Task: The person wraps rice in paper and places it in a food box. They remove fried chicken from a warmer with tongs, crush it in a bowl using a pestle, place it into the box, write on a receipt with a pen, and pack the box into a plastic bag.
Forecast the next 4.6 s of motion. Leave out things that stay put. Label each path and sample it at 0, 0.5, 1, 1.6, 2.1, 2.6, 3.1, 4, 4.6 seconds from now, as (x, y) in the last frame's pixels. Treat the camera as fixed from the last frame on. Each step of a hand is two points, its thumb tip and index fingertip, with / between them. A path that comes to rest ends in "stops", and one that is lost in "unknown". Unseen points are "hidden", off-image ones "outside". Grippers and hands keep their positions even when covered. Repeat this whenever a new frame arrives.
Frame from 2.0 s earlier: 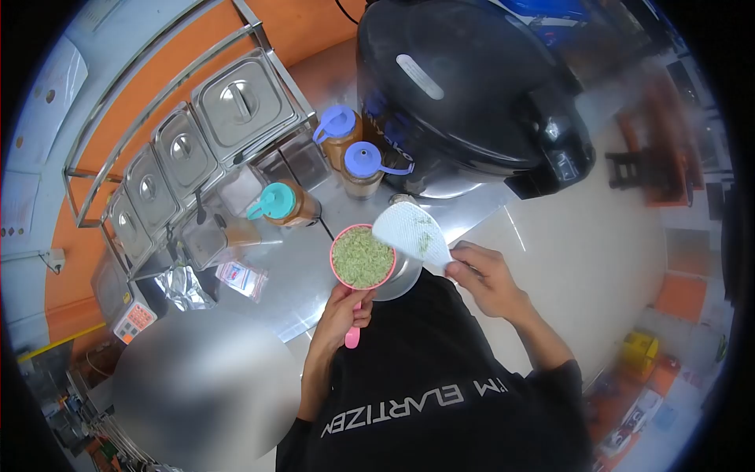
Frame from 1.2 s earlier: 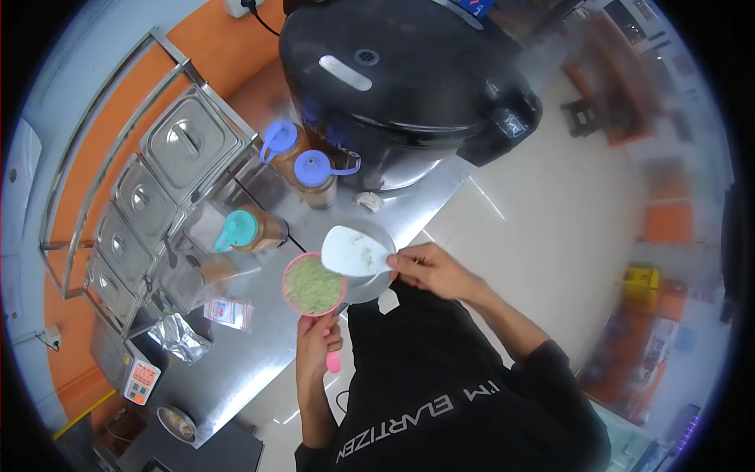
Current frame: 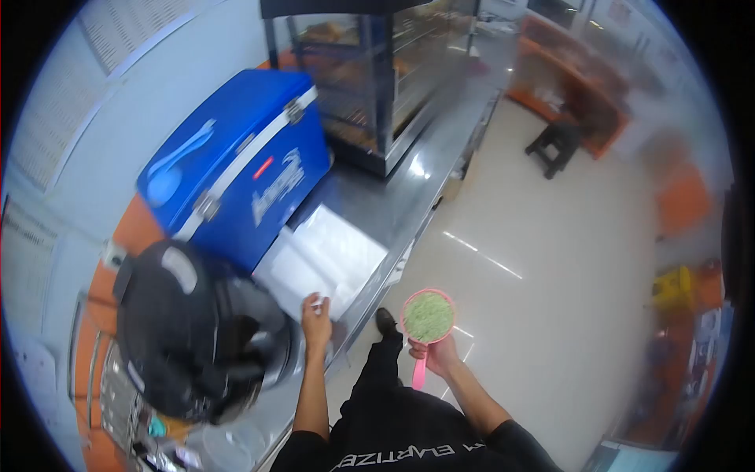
pink rice scoop: (427, 324) (398, 252) (384, 223) (325, 250) (316, 264) (316, 259) (314, 257) (262, 194) (154, 319)
portion of green rice: (428, 316) (397, 258) (384, 232) (324, 256) hidden hidden hidden (318, 260) (318, 260)
white wrapping paper sheet: (309, 269) (305, 263) (315, 253) (316, 264) stops
left hand: (326, 299)/(317, 294) (324, 272)/(303, 266) (365, 245)/(341, 241) (348, 260)/(315, 269) (353, 270)/(311, 284) (355, 271)/(312, 285) (357, 270)/(313, 287) (372, 271)/(337, 270) (360, 274)/(360, 266)
right hand: (428, 321)/(412, 325) (401, 242)/(395, 249) (381, 214)/(379, 220) (321, 232)/(324, 243) (319, 269)/(310, 250) (321, 261)/(304, 247) (317, 261)/(306, 243) (266, 187)/(259, 184) (150, 303)/(141, 296)

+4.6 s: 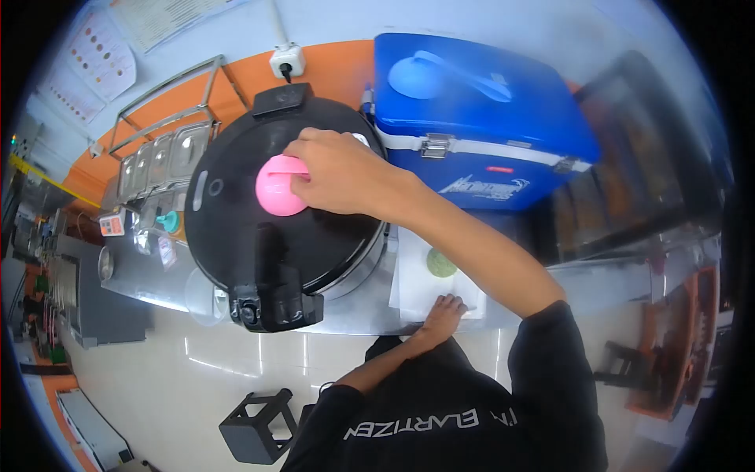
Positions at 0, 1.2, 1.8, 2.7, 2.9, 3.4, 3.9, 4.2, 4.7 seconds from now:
pink rice scoop: (283, 185) (305, 180) stops
white wrapping paper sheet: (439, 271) (442, 268) (448, 256) (454, 251) (459, 256) (465, 255) (453, 260) (457, 258) (435, 260)
left hand: (455, 316)/(462, 309) (412, 269)/(408, 277) (438, 250)/(419, 232) (459, 234)/(454, 232) (462, 240)/(458, 242) (465, 274)/(460, 249) (459, 290)/(458, 256) (456, 290)/(457, 260) (406, 262)/(423, 240)
right hand: (302, 180)/(296, 157) (479, 274)/(479, 277) (487, 254)/(486, 263) (455, 272)/(458, 252) (435, 285)/(448, 256) (476, 260)/(481, 253) (480, 253)/(492, 247) (487, 249)/(495, 236) (451, 274)/(454, 256)

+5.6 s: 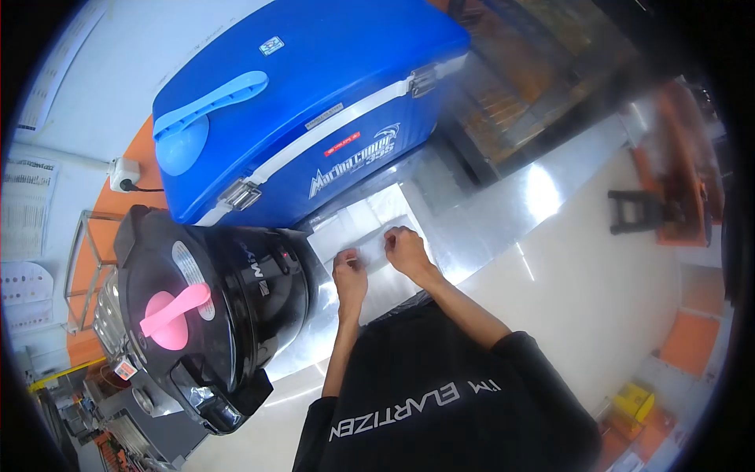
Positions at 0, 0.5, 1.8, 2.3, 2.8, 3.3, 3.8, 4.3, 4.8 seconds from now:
left hand: (357, 260)/(355, 252) (357, 262)/(351, 251) (378, 258)/(370, 241) (364, 242)/(364, 232) (368, 238)/(367, 223) (367, 246)/(370, 232) (391, 277)/(377, 248) (355, 257)/(353, 254) (354, 264)/(351, 257)
right hand: (391, 242)/(388, 236) (393, 238)/(389, 235) (391, 243)/(382, 236) (388, 233)/(377, 230) (385, 228)/(376, 227) (388, 277)/(376, 266) (409, 231)/(410, 227) (390, 237)/(391, 233) (391, 238)/(389, 234)

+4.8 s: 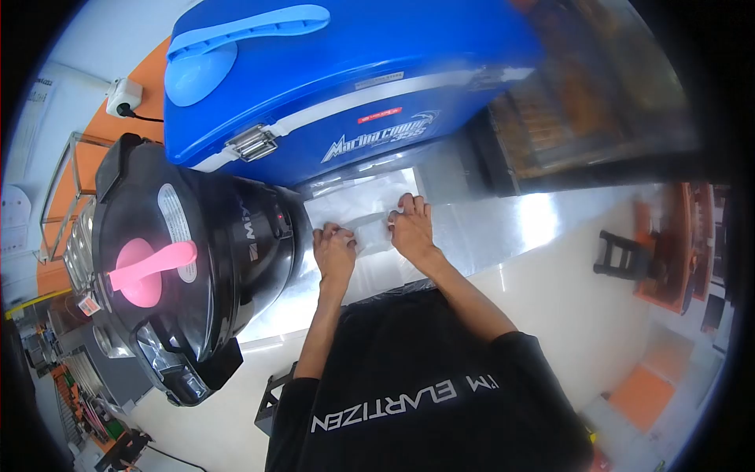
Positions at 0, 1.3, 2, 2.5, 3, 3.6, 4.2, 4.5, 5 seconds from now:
white wrapping paper sheet: (372, 234) (377, 241) (379, 241) (376, 235) (375, 234) (372, 236) (375, 244) (383, 245) (392, 251)
left hand: (350, 242)/(349, 234) (353, 259)/(353, 248) (373, 221)/(377, 211) (362, 215)/(373, 192) (348, 252)/(346, 239) (338, 254)/(331, 251) (325, 243)/(326, 246) (387, 254)/(378, 238) (393, 256)/(386, 249)
right hand: (395, 224)/(393, 219) (406, 246)/(401, 241) (397, 251)/(400, 242) (389, 256)/(392, 234) (409, 228)/(412, 207) (416, 232)/(420, 225) (432, 245)/(430, 236) (432, 243)/(430, 228) (425, 242)/(426, 236)

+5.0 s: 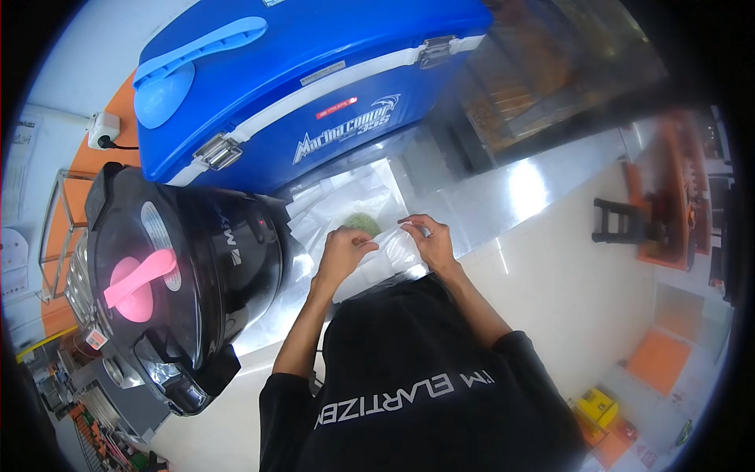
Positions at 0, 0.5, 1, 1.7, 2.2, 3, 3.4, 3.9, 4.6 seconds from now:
white wrapping paper sheet: (375, 242) (375, 242) (356, 229) (355, 236) (352, 229) (359, 224) (355, 226) (360, 234) (362, 234)
left hand: (376, 246)/(368, 240) (361, 227)/(354, 222) (364, 248)/(361, 242) (347, 248)/(338, 238) (345, 228)/(335, 205) (366, 233)/(363, 228) (376, 259)/(368, 235) (341, 242)/(339, 238) (344, 245)/(342, 244)
right hand: (407, 228)/(407, 223) (435, 257)/(431, 252) (371, 235)/(367, 228) (369, 237)/(363, 222) (370, 255)/(360, 230) (366, 266)/(361, 242) (374, 232)/(371, 226) (378, 219)/(376, 220) (385, 231)/(377, 223)

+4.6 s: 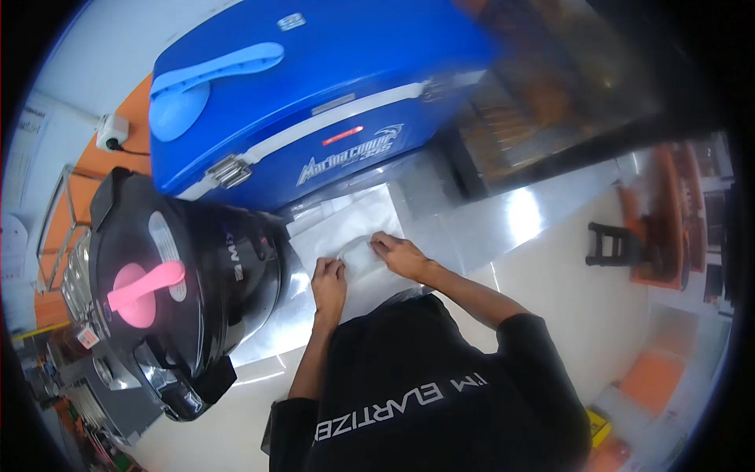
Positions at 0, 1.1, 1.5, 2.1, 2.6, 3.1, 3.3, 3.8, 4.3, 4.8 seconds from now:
pink rice scoop: (139, 291) (139, 291) (139, 291) (139, 291) (139, 291) (139, 291) (139, 291) (139, 291) (146, 423) (173, 367)
white wrapping paper sheet: (360, 256) (360, 259) (361, 256) (373, 243) (350, 265) (388, 248) (400, 258) (380, 310) (301, 410) (298, 429)
blue rice scoop: (196, 90) (196, 90) (196, 90) (196, 90) (196, 90) (172, 90) (307, 256) (357, 232) stops
left hand: (341, 266)/(340, 265) (344, 268)/(342, 255) (349, 274)/(345, 250) (359, 253)/(342, 239) (354, 257)/(355, 247) (401, 253)/(387, 239) (409, 268)/(396, 245) (390, 320)/(385, 296) (290, 411)/(294, 403) (299, 435)/(289, 425)
right hand: (382, 254)/(375, 246) (377, 249)/(366, 242) (370, 237)/(367, 232) (376, 216)/(377, 224) (332, 245)/(346, 235) (194, 106)/(196, 69) (337, 270)/(330, 253) (273, 268)/(278, 248) (151, 461)/(135, 448) (176, 392)/(170, 381)

